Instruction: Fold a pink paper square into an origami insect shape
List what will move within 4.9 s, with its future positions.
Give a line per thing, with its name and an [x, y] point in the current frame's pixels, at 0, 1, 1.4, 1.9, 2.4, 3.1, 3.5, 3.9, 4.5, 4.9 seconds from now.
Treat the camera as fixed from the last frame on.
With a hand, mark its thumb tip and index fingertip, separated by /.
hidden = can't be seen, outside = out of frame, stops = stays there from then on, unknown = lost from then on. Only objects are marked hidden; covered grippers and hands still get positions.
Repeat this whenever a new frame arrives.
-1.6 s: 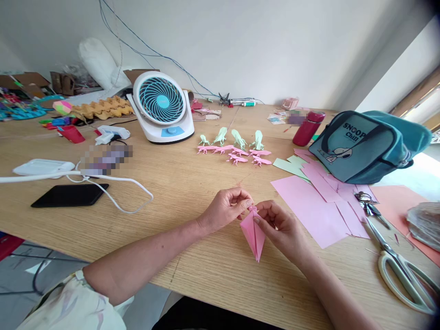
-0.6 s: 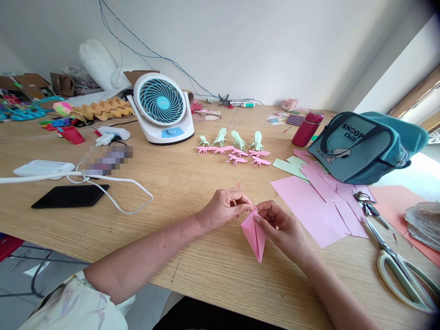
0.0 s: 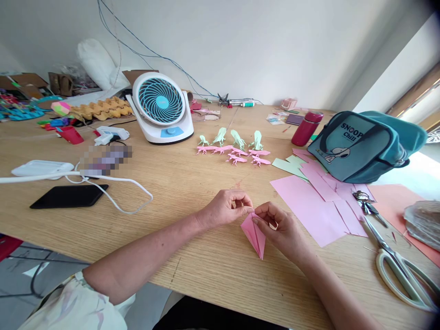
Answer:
folded pink origami paper: [254, 232] [252, 228] [255, 220] [256, 213] [256, 208] [255, 210] [255, 210] [257, 211] [254, 210] [253, 207]
left hand: [254, 209]/[250, 213] [255, 206]/[249, 211] [256, 203]/[255, 208] [257, 212]/[254, 213] [252, 217]/[258, 201] [253, 219]/[258, 208] [253, 219]/[258, 205] [254, 208]/[262, 200] [253, 202]/[259, 199] [262, 221]/[260, 198]
right hand: [254, 218]/[254, 219] [255, 214]/[256, 217] [261, 207]/[261, 211] [265, 205]/[267, 195] [264, 205]/[265, 197] [267, 203]/[265, 202] [267, 204]/[263, 194] [262, 207]/[261, 194] [263, 208]/[260, 199] [265, 204]/[261, 199]

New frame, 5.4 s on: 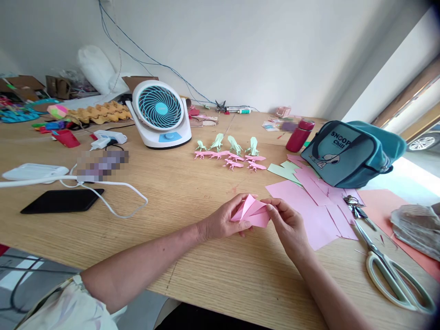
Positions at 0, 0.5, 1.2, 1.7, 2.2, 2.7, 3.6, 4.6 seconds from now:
folded pink origami paper: [253, 212] [252, 215] [252, 216] [257, 221] [253, 226] [246, 229] [247, 235] [241, 238]
left hand: [255, 227]/[258, 201] [256, 221]/[253, 203] [244, 223]/[257, 210] [247, 225]/[264, 212] [250, 205]/[261, 217] [259, 217]/[267, 219] [262, 222]/[263, 227] [262, 221]/[261, 229]
right hand: [267, 204]/[261, 203] [262, 208]/[260, 208] [261, 210]/[261, 212] [260, 211]/[263, 217] [259, 213]/[260, 220] [257, 216]/[255, 220] [267, 212]/[264, 214] [262, 215]/[261, 222]

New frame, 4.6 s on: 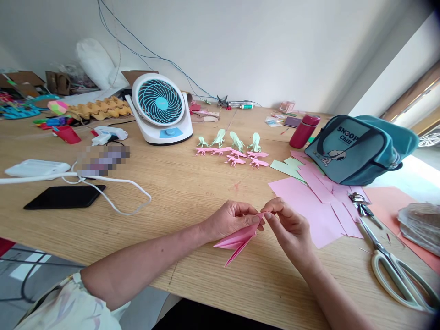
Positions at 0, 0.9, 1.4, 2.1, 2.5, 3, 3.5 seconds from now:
folded pink origami paper: [243, 236] [239, 237] [240, 237] [258, 214] [255, 208] [254, 211] [253, 216]
left hand: [265, 219]/[264, 227] [264, 219]/[262, 226] [265, 220]/[263, 225] [261, 213]/[264, 197] [259, 207]/[264, 194] [257, 205]/[265, 200] [258, 210]/[263, 208]
right hand: [266, 213]/[264, 219] [262, 215]/[263, 219] [262, 216]/[263, 220] [281, 212]/[281, 212] [270, 224]/[268, 221] [270, 225]/[265, 221] [269, 227]/[262, 224]

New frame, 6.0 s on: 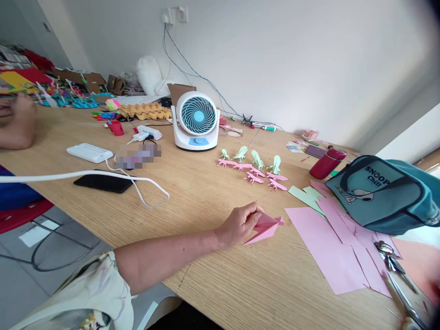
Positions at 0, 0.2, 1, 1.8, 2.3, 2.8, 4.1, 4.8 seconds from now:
folded pink origami paper: [265, 226] [269, 235] [275, 240] [274, 246] [272, 249] [272, 248] [280, 248] [279, 245]
left hand: [263, 215]/[264, 223] [270, 227]/[276, 228] [272, 233]/[268, 232] [273, 235]/[275, 239] [274, 238]/[274, 242] [273, 235]/[272, 239] stops

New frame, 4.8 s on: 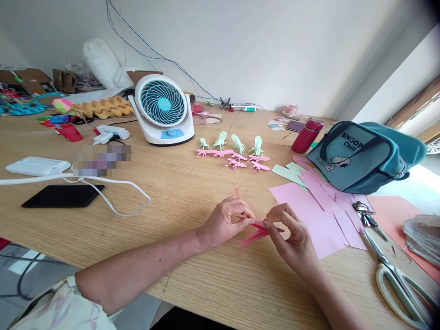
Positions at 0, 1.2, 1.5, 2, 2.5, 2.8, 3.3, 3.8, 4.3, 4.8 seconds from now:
folded pink origami paper: [261, 229] [260, 205] [257, 196] [262, 208] [258, 207] [252, 212] [252, 217] [252, 224] [251, 233] [251, 227]
left hand: [256, 218]/[255, 223] [249, 204]/[243, 208] [251, 204]/[243, 207] [262, 220]/[250, 221] [259, 216]/[248, 218] [253, 206]/[250, 210] [256, 210]/[246, 216] [258, 214]/[245, 221] [258, 216]/[248, 222] [257, 212]/[245, 219]
right hand: [267, 223]/[266, 226] [284, 208]/[286, 198] [271, 210]/[264, 216] [257, 220]/[260, 229] [249, 227]/[249, 234] [249, 233]/[260, 242] [249, 235]/[260, 244] [246, 230]/[255, 246] [247, 225]/[255, 242] [244, 229]/[260, 245]

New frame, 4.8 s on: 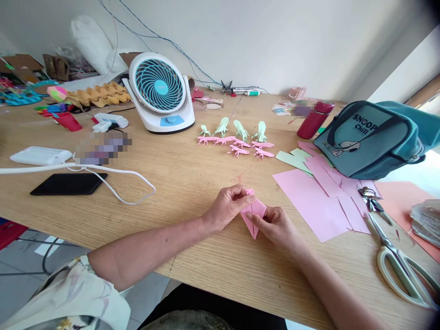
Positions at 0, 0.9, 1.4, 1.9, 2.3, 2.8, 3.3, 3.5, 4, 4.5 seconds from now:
folded pink origami paper: [253, 212] [256, 194] [253, 193] [250, 191] [251, 192] [263, 208] [263, 203] [262, 204] [259, 198] [258, 198]
left hand: [259, 197]/[247, 204] [259, 197]/[249, 203] [262, 202]/[252, 206] [261, 201]/[252, 207] [264, 210]/[257, 213] [258, 222]/[253, 224] [259, 202]/[254, 205] [258, 205]/[255, 206] [255, 199]/[246, 203] [257, 197]/[253, 195]
right hand: [246, 214]/[262, 229] [250, 214]/[250, 225] [250, 214]/[250, 226] [250, 215]/[253, 228] [256, 207]/[257, 220] [267, 202]/[267, 213] [268, 200]/[271, 209] [265, 201]/[268, 210] [270, 199]/[266, 208] [269, 198]/[265, 193]

